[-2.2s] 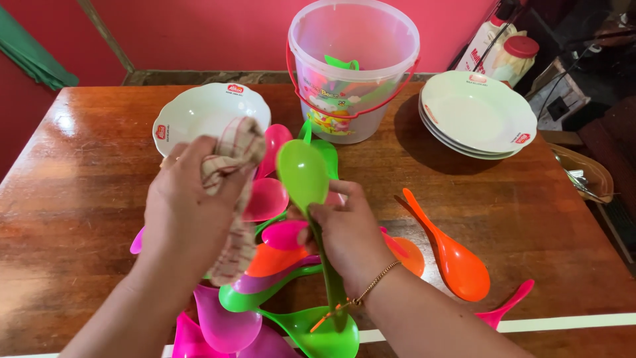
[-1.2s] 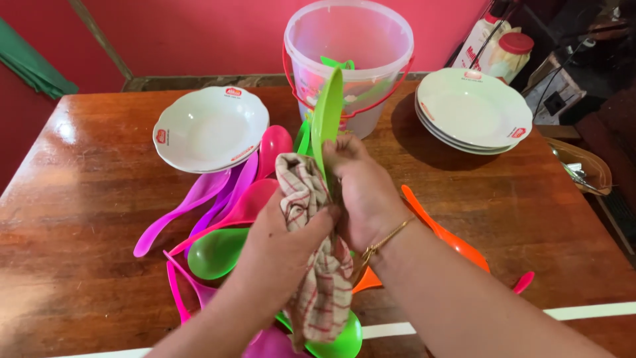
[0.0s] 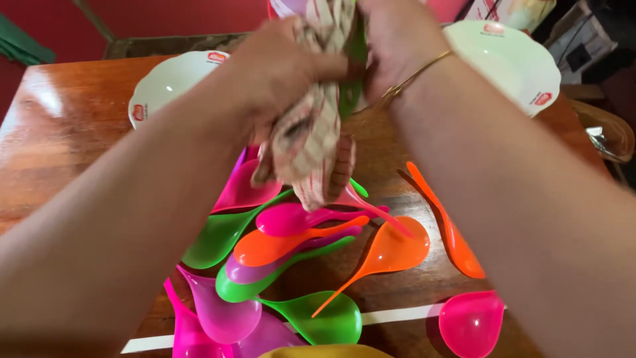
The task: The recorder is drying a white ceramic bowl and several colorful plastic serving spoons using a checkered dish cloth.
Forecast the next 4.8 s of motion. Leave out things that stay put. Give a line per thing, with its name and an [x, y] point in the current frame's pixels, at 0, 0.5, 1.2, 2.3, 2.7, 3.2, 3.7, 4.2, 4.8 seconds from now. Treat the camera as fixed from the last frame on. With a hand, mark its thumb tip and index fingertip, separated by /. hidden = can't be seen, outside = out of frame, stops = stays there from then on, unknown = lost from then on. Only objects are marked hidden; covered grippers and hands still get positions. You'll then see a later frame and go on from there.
checkered dish cloth: [313, 119] [309, 67] [275, 235] [281, 249] [252, 261] [243, 222] [275, 225] [173, 188] [219, 162]
light green serving spoon: [353, 65] [346, 40] [335, 1] stops
bright green ladle: [356, 187] [356, 187] [321, 134] [275, 232] [274, 253] [277, 248] [271, 203] [228, 238] [256, 238]
left hand: [356, 57]/[357, 53] [298, 79]/[306, 98] [271, 175]/[283, 186] [270, 269]/[269, 246] [239, 271]/[243, 255] [235, 252]/[234, 224] [274, 253]/[270, 220] [181, 151]/[156, 125] [235, 167]/[199, 149]
right hand: outside/[327, 0] [377, 9]/[370, 11] [338, 155]/[339, 136] [301, 270]/[289, 256] [300, 274]/[293, 254] [298, 263]/[290, 245] [310, 238]/[300, 214] [258, 254]/[238, 249] [263, 236]/[244, 216]

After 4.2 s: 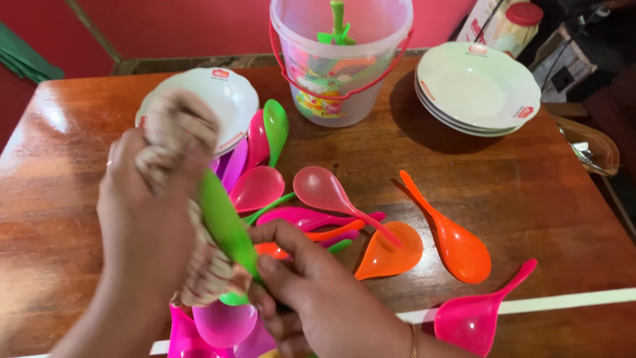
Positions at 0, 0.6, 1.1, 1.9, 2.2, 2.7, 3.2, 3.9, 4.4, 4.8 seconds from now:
checkered dish cloth: [189, 199] [231, 175] [211, 220] [249, 243] [250, 245] [294, 229] [251, 258] [255, 230] [265, 225] [258, 260]
bright green ladle: [238, 244] [265, 243] [251, 250] [273, 212] [273, 209] [316, 238] [294, 255] [291, 220] [304, 226] [298, 254]
left hand: [197, 166]/[177, 143] [246, 179]/[213, 164] [210, 145]/[237, 145] [198, 169]/[256, 198] [244, 184]/[250, 188] [297, 229]/[298, 181] [264, 263]/[275, 217] [250, 190]/[254, 183] [248, 178]/[256, 151] [248, 250]/[272, 207]
right hand: [265, 260]/[246, 257] [269, 244]/[251, 225] [272, 260]/[256, 253] [284, 250]/[267, 235] [282, 247]/[270, 231] [310, 247]/[320, 230] [308, 272]/[317, 251] [291, 240]/[306, 221] [309, 249]/[320, 233] [313, 269]/[322, 249]

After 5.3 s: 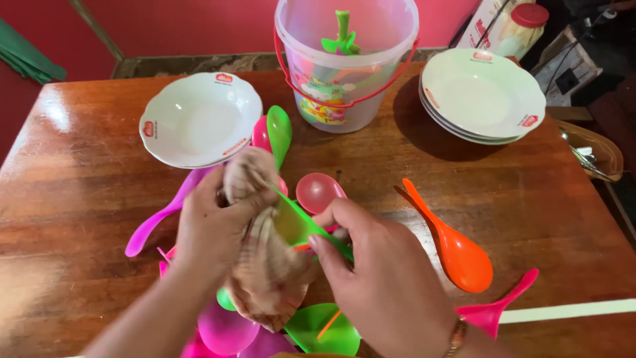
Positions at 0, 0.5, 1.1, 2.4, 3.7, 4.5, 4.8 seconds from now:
checkered dish cloth: [260, 244] [260, 234] [267, 260] [309, 257] [287, 262] [302, 280] [256, 226]
bright green ladle: [308, 229] [308, 246] [310, 253] [317, 174] [349, 201] [367, 176] [299, 204]
left hand: [276, 207]/[271, 181] [264, 187]/[266, 182] [268, 243]/[272, 223] [321, 258]/[335, 238] [310, 253]/[298, 214] [327, 252]/[325, 258] [214, 160]/[207, 145]
right hand: [308, 247]/[316, 231] [317, 264]/[327, 245] [312, 275]/[319, 261] [322, 182]/[312, 185] [326, 204]/[317, 218] [363, 162]/[352, 174] [300, 223]/[295, 214]

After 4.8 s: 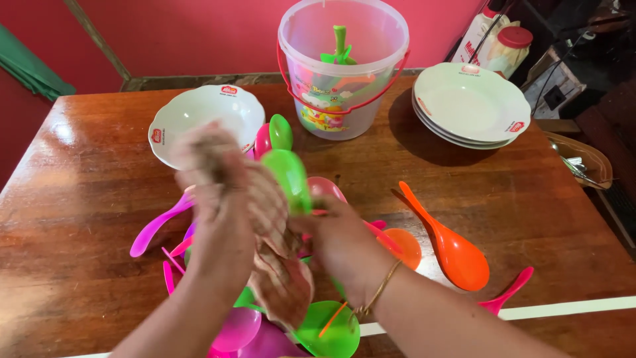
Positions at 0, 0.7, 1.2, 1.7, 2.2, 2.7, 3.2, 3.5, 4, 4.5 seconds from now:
checkered dish cloth: [258, 219] [280, 247] [246, 248] [270, 237] [287, 236] [280, 247] [267, 220] [234, 223] [205, 213] [263, 259]
bright green ladle: [298, 204] [276, 183] [289, 218] [304, 216] [286, 181] [293, 198] [301, 230] [284, 223] [272, 234] [273, 178]
left hand: [222, 158]/[215, 145] [274, 240]/[312, 180] [240, 211]/[243, 171] [256, 226]/[263, 164] [277, 238]/[308, 204] [273, 216]/[267, 187] [262, 162]/[260, 173] [214, 138]/[238, 122] [201, 116]/[238, 118] [265, 185]/[268, 187]
right hand: [299, 221]/[294, 214] [307, 237]/[285, 223] [294, 248]/[277, 235] [306, 240]/[293, 236] [310, 237]/[301, 222] [294, 224]/[297, 199] [297, 208]/[282, 230] [292, 227]/[283, 252] [286, 247]/[276, 272] [285, 209]/[297, 210]

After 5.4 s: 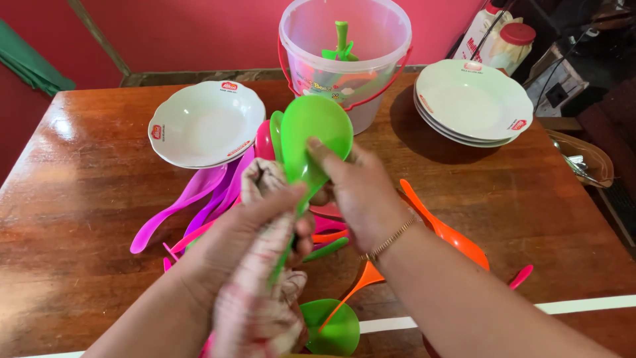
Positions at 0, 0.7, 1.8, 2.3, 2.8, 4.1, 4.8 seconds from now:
checkered dish cloth: [263, 259] [284, 271] hidden hidden [240, 127] [297, 203] [235, 233]
bright green ladle: [310, 174] [351, 122] hidden hidden [326, 49] stops
salmon pink ladle: [330, 209] [330, 209] [330, 209] [330, 209] [330, 209] [279, 199] [251, 221]
left hand: [295, 185]/[317, 207] [315, 226]/[321, 244] unknown
right hand: [305, 143]/[293, 155] [352, 107]/[342, 111] [344, 67]/[333, 83] [336, 103]/[336, 102] [330, 110]/[335, 93] [293, 218]/[281, 221] [266, 220]/[260, 236]

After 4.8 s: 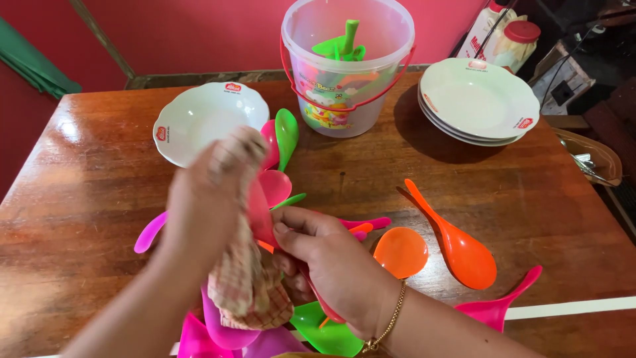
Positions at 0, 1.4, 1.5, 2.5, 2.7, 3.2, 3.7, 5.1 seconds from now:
checkered dish cloth: [243, 239] [241, 257] [198, 233] [243, 225] [228, 245] [234, 238] [267, 190] [267, 157]
salmon pink ladle: [273, 234] [226, 203] [223, 219] [283, 211] [283, 206] [279, 207] [297, 214] [276, 113]
left hand: [255, 168]/[245, 151] [195, 170]/[225, 180] [157, 136]/[189, 157] [250, 201]/[240, 173] [253, 208]/[244, 178] [252, 199]/[239, 171] [257, 177]/[240, 146] [270, 72]/[249, 67]
right hand: [275, 226]/[270, 242] [258, 240]/[239, 234] [258, 244]/[242, 227] [288, 229]/[286, 203] [290, 229]/[287, 196] [287, 231]/[285, 201] [286, 191]/[267, 187] [287, 136]/[273, 136]

